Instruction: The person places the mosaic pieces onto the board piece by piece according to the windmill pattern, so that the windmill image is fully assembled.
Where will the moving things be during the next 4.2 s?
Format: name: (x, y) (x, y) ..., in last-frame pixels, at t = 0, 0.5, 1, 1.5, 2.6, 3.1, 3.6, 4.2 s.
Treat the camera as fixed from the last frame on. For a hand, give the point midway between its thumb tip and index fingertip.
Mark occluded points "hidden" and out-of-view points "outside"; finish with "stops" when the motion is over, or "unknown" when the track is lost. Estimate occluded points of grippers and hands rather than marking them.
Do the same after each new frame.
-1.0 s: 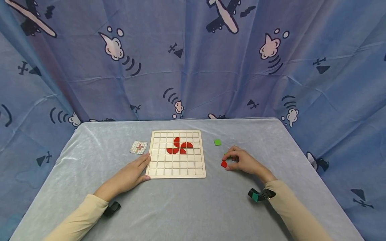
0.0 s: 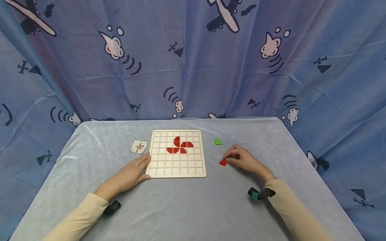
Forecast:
red quarter-circle tile: (223, 163) (221, 165) (220, 164) (221, 165) (219, 163) (218, 162) (207, 156) (191, 154)
right hand: (231, 159) (232, 165) (229, 167) (225, 165) (224, 162) (224, 162) (213, 157) (197, 155)

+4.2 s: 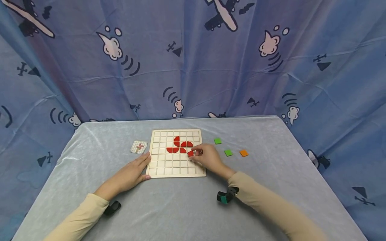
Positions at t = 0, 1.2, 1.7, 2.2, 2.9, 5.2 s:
red quarter-circle tile: (191, 154) (183, 155) stops
right hand: (197, 154) (189, 155) (191, 156) (191, 156) (215, 134) (226, 140)

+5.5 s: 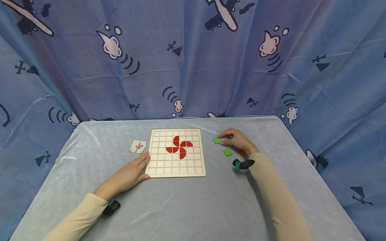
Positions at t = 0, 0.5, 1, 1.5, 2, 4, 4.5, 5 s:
green square tile: (217, 141) (217, 140) (216, 141) (216, 140) (217, 141) (184, 153) (178, 155) (176, 156)
right hand: (225, 140) (225, 140) (224, 140) (224, 140) (225, 140) (192, 153) (186, 155) (184, 156)

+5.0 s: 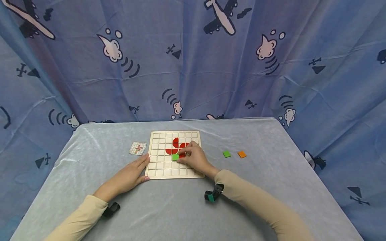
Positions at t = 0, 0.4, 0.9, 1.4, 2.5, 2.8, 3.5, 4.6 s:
right hand: (183, 157) (183, 158) (183, 157) (183, 157) (206, 149) (224, 145) (250, 144) (249, 153)

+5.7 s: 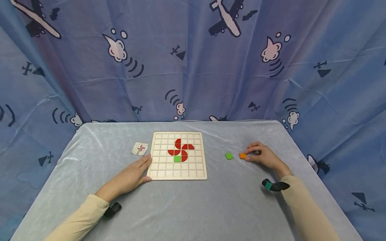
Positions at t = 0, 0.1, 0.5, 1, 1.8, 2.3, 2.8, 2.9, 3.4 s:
orange square tile: (243, 156) (243, 156) (243, 154) (236, 152) (215, 154) (200, 158) (185, 163) (182, 164) (179, 165)
right hand: (251, 156) (251, 155) (250, 154) (243, 152) (223, 154) (208, 158) (193, 164) (191, 164) (187, 164)

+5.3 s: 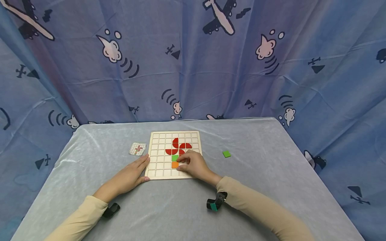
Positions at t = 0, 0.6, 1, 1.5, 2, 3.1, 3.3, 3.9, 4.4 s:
right hand: (183, 165) (184, 164) (193, 154) (223, 139) (236, 145) (234, 153) stops

